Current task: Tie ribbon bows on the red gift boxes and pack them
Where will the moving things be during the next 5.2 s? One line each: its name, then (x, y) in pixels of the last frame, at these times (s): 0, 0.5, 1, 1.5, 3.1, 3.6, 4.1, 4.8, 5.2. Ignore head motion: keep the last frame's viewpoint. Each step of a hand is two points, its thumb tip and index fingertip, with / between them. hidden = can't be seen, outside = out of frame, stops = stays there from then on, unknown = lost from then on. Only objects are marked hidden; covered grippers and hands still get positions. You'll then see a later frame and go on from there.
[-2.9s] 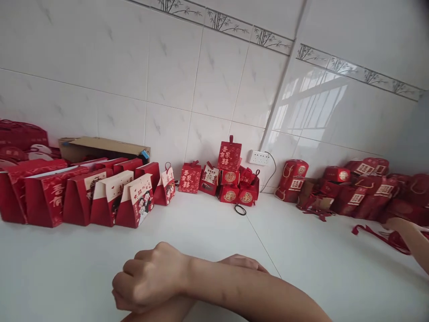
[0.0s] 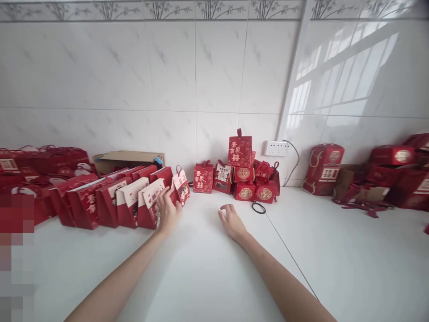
red gift box with ribbon bow and cord handle: hidden hidden hidden hidden hidden (183, 273) (240, 239) (231, 245) (231, 245)
left hand: (177, 202)/(174, 190) (153, 194)/(138, 182) (92, 197)/(69, 193) (89, 200)/(82, 200) unknown
right hand: (221, 210)/(220, 210) (222, 213)/(220, 217) (222, 214)/(221, 220) (221, 215)/(221, 222) (222, 214)/(221, 223) (223, 212)/(221, 221) (252, 199)/(247, 216) (252, 228)/(247, 224) (241, 226)/(246, 227)

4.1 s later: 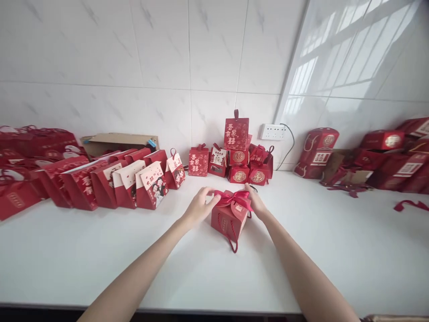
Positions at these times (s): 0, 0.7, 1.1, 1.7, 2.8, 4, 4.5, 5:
red gift box with ribbon bow and cord handle: (230, 215) (219, 219) (219, 219) (215, 222) (207, 229) (213, 250) (217, 271) (198, 301)
left hand: (219, 195)/(217, 193) (217, 204)/(212, 210) (218, 213)/(221, 206) (218, 217)/(225, 216) (210, 215)/(211, 220) (177, 139)/(172, 158) (215, 218)/(208, 217) (210, 202)/(209, 206)
right hand: (245, 181)/(239, 197) (242, 207)/(239, 204) (232, 205)/(237, 206) (235, 220)/(238, 222) (241, 218)/(247, 226) (290, 135)/(286, 169) (224, 217)/(240, 220) (224, 237)/(237, 253)

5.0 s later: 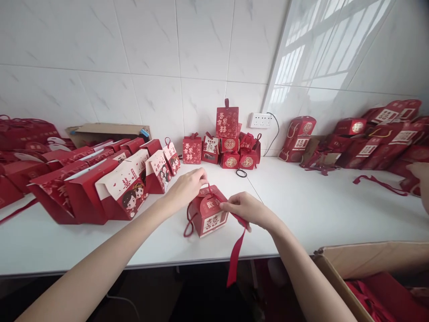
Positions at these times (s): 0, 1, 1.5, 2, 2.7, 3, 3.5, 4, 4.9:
red gift box with ribbon bow and cord handle: (209, 212) (212, 218) (214, 222) (215, 222) (216, 225) (217, 225) stops
left hand: (206, 181)/(205, 185) (203, 205)/(190, 212) (194, 209)/(182, 218) (203, 210)/(193, 219) (206, 207)/(199, 213) (206, 205)/(208, 201) (211, 203)/(208, 207) (221, 194)/(220, 194) (218, 203)/(217, 211)
right hand: (219, 206)/(229, 217) (233, 212)/(242, 219) (245, 207)/(252, 217) (234, 223)/(242, 225) (216, 200)/(213, 207) (220, 202)/(213, 205) (219, 201)/(215, 203) (217, 206)/(221, 194) (221, 201)/(225, 202)

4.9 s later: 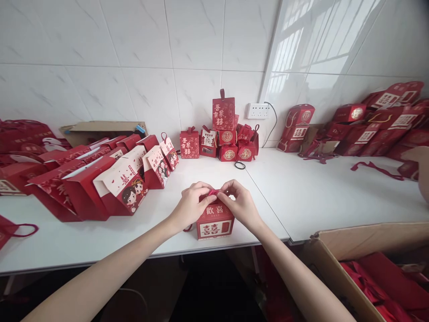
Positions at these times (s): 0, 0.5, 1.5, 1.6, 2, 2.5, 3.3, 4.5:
left hand: (216, 195)/(215, 202) (213, 192)/(218, 201) (214, 193)/(219, 200) (213, 191)/(217, 198) (202, 194)/(202, 204) (203, 208)/(202, 211) (206, 206)/(200, 212) (203, 205)/(197, 214)
right hand: (219, 193)/(222, 193) (220, 198)/(221, 199) (221, 200)/(221, 205) (222, 199)/(221, 205) (237, 200)/(232, 205) (222, 203)/(238, 217) (223, 204)/(229, 206) (228, 203)/(237, 214)

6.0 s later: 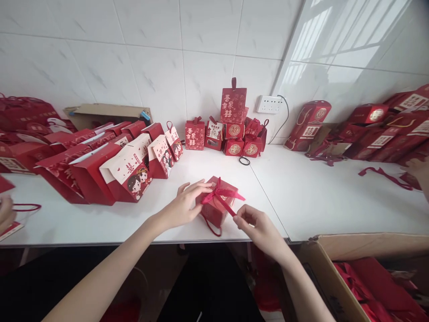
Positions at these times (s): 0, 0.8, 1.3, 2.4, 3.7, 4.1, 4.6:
left hand: (200, 201)/(213, 194) (199, 197)/(199, 199) (206, 189)/(205, 194) (203, 194)/(201, 201) (197, 204)/(201, 202) (193, 189)/(194, 187) (203, 192)/(197, 203)
right hand: (233, 215)/(238, 224) (214, 220)/(222, 236) (223, 227)/(236, 243) (224, 227)/(231, 245) (228, 234)/(232, 258) (209, 257)/(210, 269) (220, 183)/(236, 196)

